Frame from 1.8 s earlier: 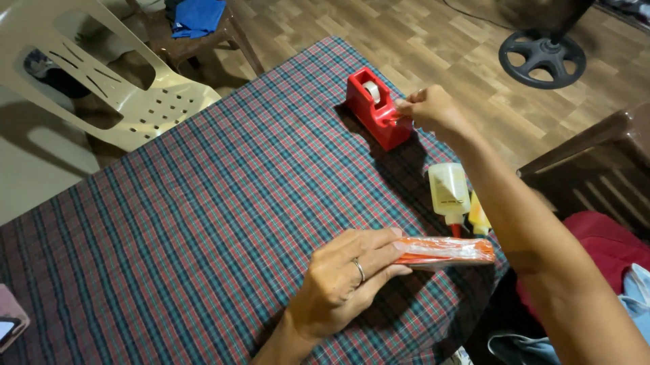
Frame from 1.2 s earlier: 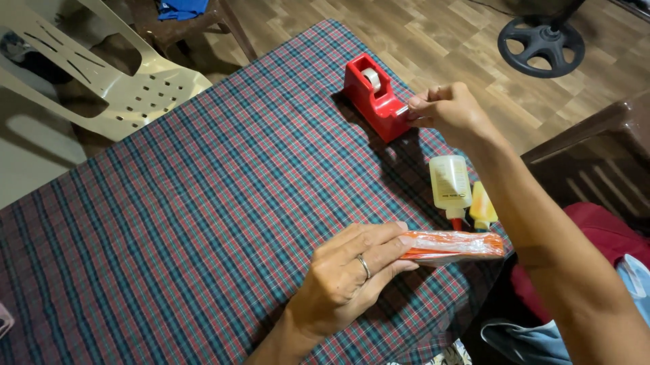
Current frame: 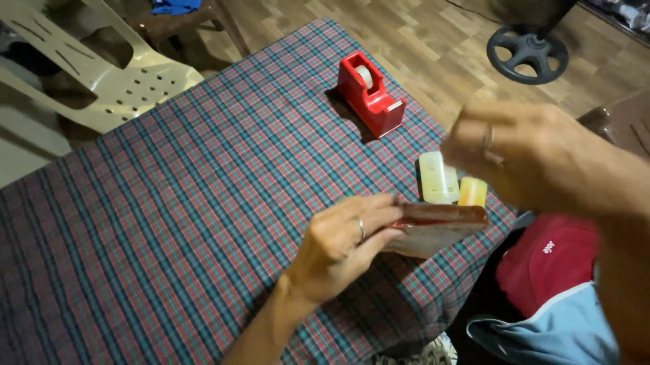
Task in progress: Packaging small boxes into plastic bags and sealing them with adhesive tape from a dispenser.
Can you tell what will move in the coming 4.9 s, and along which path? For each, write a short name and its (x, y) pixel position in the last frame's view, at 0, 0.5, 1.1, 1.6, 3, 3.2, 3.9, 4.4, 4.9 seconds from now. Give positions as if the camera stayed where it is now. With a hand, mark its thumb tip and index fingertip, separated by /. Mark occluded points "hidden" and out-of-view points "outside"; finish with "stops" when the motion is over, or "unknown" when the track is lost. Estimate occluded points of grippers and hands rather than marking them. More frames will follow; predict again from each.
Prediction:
orange and white plastic-wrapped packet: (432, 227) (404, 252) (402, 256) (433, 257) (417, 231) (426, 235) (420, 227) (418, 225) (419, 222)
left hand: (400, 228)/(400, 215) (381, 226)/(399, 206) (393, 230)/(389, 221) (393, 253)/(398, 247) (392, 228)/(387, 197) (386, 230)/(385, 210) (381, 220)/(385, 207) (381, 213)/(383, 205) (382, 211)/(382, 204)
right hand: (459, 150)/(456, 162) (417, 228)/(420, 234) (407, 218)/(415, 217) (411, 224)/(404, 222) (426, 233)/(422, 198) (452, 171)/(441, 160) (387, 97)/(396, 96) (405, 113)/(409, 114) (400, 124)/(402, 122)

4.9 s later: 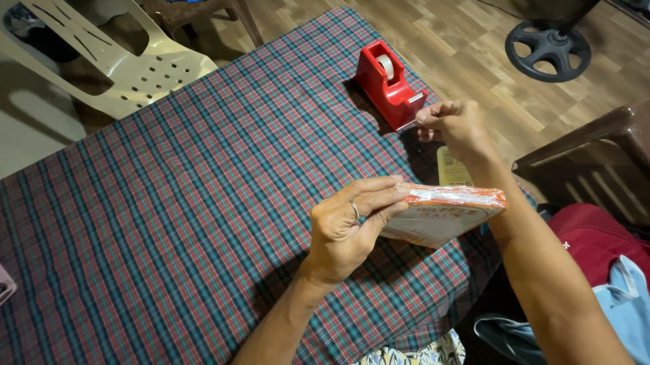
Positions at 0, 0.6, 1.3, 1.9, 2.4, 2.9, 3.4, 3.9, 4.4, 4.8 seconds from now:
orange and white plastic-wrapped packet: (445, 212) (433, 219) (417, 243) (421, 237) (422, 248) (422, 249) (448, 242) (454, 223) (464, 223) (451, 219)
left hand: (406, 201)/(408, 193) (391, 201)/(408, 187) (401, 215)/(395, 205) (406, 210)/(402, 195) (413, 230)/(401, 189) (414, 221)/(411, 208) (413, 230)/(398, 201) (430, 234)/(410, 203) (418, 233)/(429, 198) (418, 215)/(414, 178)
right hand: (417, 117)/(420, 116) (449, 166)/(449, 168) (405, 199)/(405, 197) (427, 206)/(414, 204) (430, 216)/(412, 213) (439, 211)/(416, 204) (423, 194)/(423, 189) (417, 203)/(405, 192) (416, 209)/(398, 199) (466, 190)/(434, 180)

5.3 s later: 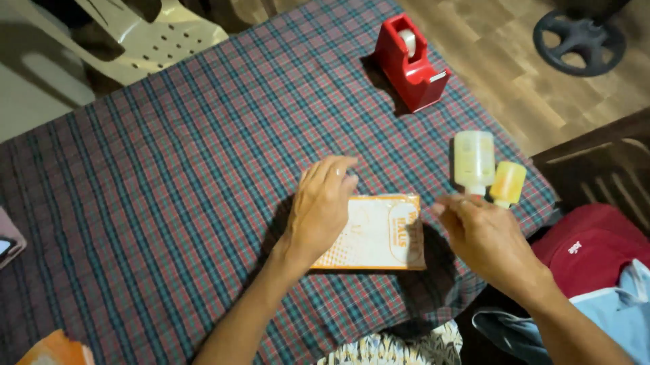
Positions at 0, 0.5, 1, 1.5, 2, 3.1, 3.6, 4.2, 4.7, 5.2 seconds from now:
orange and white plastic-wrapped packet: (368, 232) (359, 232) (357, 229) (360, 230) (369, 242) (391, 240) (392, 231) (382, 230) (382, 244) (370, 242)
left hand: (359, 182)/(360, 162) (368, 276)/(334, 187) (366, 274)/(332, 187) (355, 257)/(317, 178) (326, 229)/(313, 206) (336, 252)/(331, 230) (336, 242)/(333, 227) (348, 242)/(337, 211) (335, 208)/(336, 194) (361, 296)/(346, 198)
right hand: (434, 221)/(436, 204) (361, 283)/(382, 194) (359, 281)/(380, 191) (374, 284)/(396, 186) (397, 255)/(417, 184) (439, 257)/(441, 224) (450, 247)/(462, 225) (439, 253)/(452, 219) (423, 213)/(422, 197) (378, 290)/(398, 198)

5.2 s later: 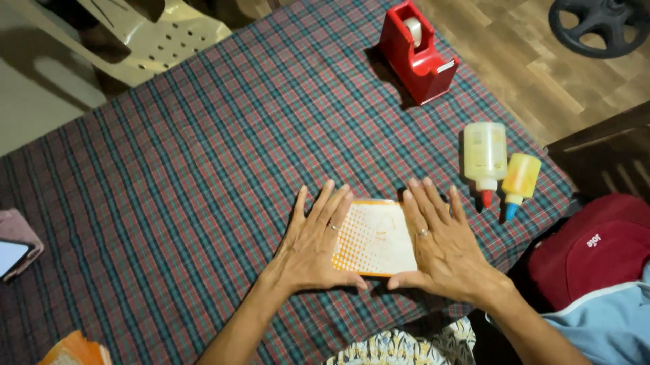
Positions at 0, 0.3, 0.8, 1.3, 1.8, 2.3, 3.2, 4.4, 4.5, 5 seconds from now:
orange and white plastic-wrapped packet: (376, 237) (379, 237) (400, 234) (389, 214) (391, 213) (389, 212) (385, 210) (388, 204) (387, 204) (387, 210)
left hand: (368, 291)/(350, 193) (356, 289)/(348, 193) (345, 247)/(345, 218) (345, 209)/(334, 189) (349, 225)/(332, 182) (344, 202)/(318, 171) (390, 243)/(366, 171) (352, 226)/(339, 186) (345, 212)/(337, 180) (349, 221)/(343, 191)
right hand: (384, 285)/(404, 192) (398, 295)/(399, 201) (442, 253)/(432, 215) (431, 218)/(438, 195) (430, 211)/(436, 186) (444, 210)/(457, 167) (399, 237)/(411, 177) (435, 211)/(434, 174) (437, 210)/(436, 164) (440, 212)/(442, 177)

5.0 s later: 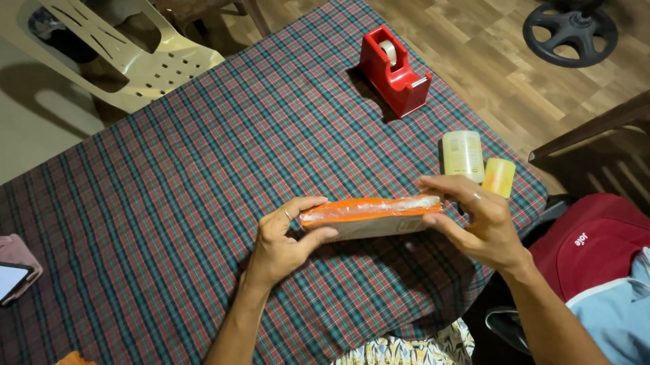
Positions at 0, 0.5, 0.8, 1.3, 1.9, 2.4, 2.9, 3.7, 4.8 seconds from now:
orange and white plastic-wrapped packet: (371, 217) (371, 221) (379, 222) (381, 221) (381, 220) (381, 219) (375, 219) (315, 233) (375, 231)
left hand: (336, 229)/(329, 201) (344, 224)/(346, 221) (345, 228)/(345, 221) (354, 231)/(352, 221) (354, 228)/(351, 219) (355, 228)/(351, 218) (344, 220)/(347, 210) (334, 235)/(332, 209) (354, 235)/(339, 218)
right hand: (419, 216)/(419, 183) (408, 219)/(405, 211) (441, 113)/(443, 121) (414, 75)/(417, 77) (433, 90)/(431, 91) (423, 96)/(427, 103) (396, 169)/(404, 167) (343, 221)/(346, 217) (350, 222)/(342, 218)

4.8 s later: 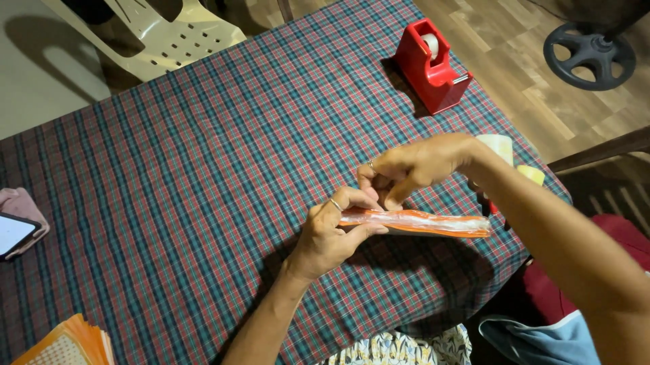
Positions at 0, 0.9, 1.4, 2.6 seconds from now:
orange and white plastic-wrapped packet: (411, 223) (380, 221) (376, 220) (212, 190)
left hand: (390, 225)/(378, 205) (365, 197)/(358, 168) (327, 195)/(314, 165) (143, 216)/(172, 203)
right hand: (384, 212)/(374, 206) (395, 233)/(390, 181) (395, 257)/(423, 171) (429, 217)/(423, 201)

